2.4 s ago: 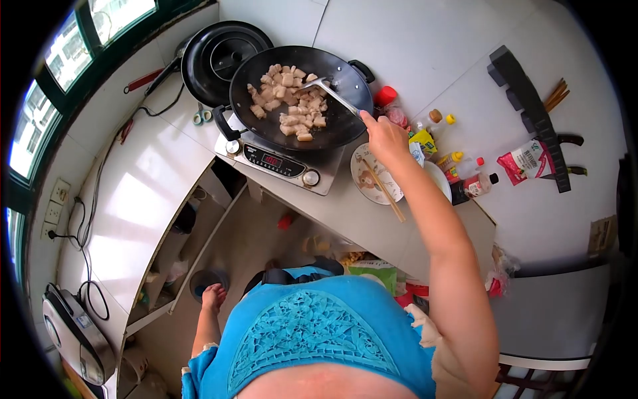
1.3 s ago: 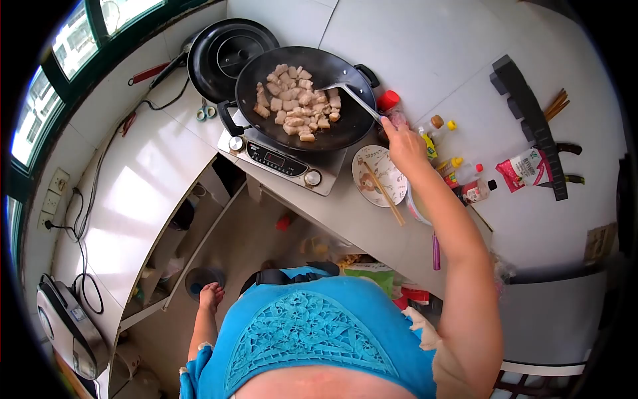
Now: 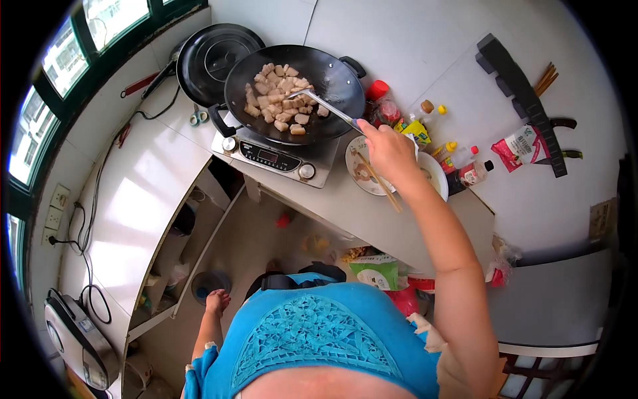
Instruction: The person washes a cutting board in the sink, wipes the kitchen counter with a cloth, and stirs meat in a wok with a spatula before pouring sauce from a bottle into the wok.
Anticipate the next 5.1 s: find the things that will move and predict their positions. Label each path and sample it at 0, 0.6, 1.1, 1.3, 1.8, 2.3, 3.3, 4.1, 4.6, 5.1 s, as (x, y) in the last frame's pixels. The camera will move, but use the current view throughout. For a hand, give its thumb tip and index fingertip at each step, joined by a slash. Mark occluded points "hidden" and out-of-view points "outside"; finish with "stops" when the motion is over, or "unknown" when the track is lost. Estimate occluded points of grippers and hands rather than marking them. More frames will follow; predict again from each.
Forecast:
metal spatula with blue handle: (332, 108) (339, 106) (329, 108) (334, 125) stops
dark sauce bottle with yellow cap and label: (428, 118) (428, 118) (428, 118) (428, 118) (428, 118) (428, 118) (431, 119) (451, 121) (460, 201) (427, 214)
left hand: (220, 290)/(224, 289) (217, 296)/(219, 295) (222, 290)/(224, 291) (233, 296)/(234, 299) (293, 277)/(291, 271) (279, 317)/(279, 314) (276, 332)/(276, 329) (289, 324)/(287, 322) (458, 245)/(445, 201) (412, 242)/(411, 216)
right hand: (371, 141)/(363, 124) (374, 134)/(365, 120) (354, 148)/(361, 129) (404, 185)/(414, 168) (480, 227)/(474, 229) (455, 159)/(454, 154) (448, 111)/(456, 107) (469, 112)/(468, 112) (509, 206)/(499, 192) (499, 202)/(495, 193)

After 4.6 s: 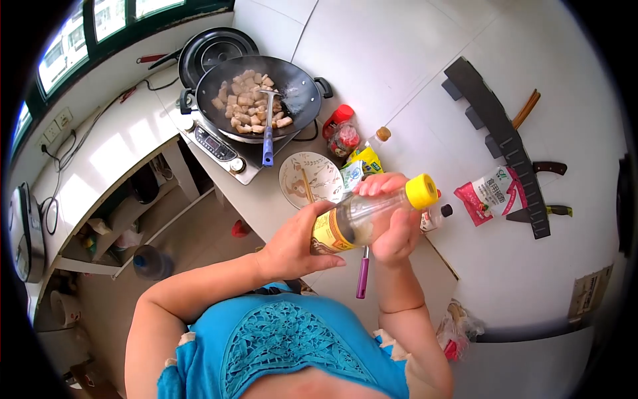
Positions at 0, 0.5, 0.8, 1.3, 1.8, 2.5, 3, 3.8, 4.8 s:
dark sauce bottle with yellow cap and label: (363, 217) (305, 215) (297, 219) (298, 188) (308, 153) (329, 149) (298, 140) (263, 105) (330, 119)
left hand: (339, 265)/(330, 204) (279, 241)/(268, 201) (266, 247)/(254, 203) (272, 247)/(264, 192) (247, 203)/(247, 151) (161, 305)/(163, 311) (162, 310)/(165, 314) (159, 308)/(164, 312) (156, 296)/(160, 300)
right hand: (400, 211)/(386, 188) (360, 186)/(355, 172) (367, 165)/(350, 175) (256, 259)/(287, 175) (255, 203)/(295, 144) (301, 187)/(327, 139) (290, 173)/(302, 126) (265, 128)/(269, 93) (321, 141)/(340, 114)

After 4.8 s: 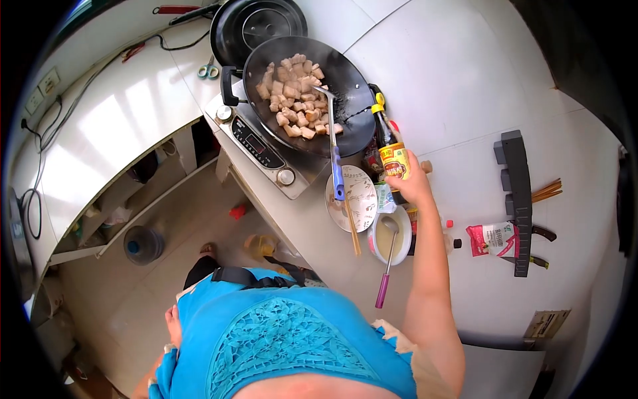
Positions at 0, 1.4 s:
dark sauce bottle with yellow cap and label: (390, 147) (354, 177)
right hand: (389, 178)/(407, 151) (362, 218)/(374, 174)

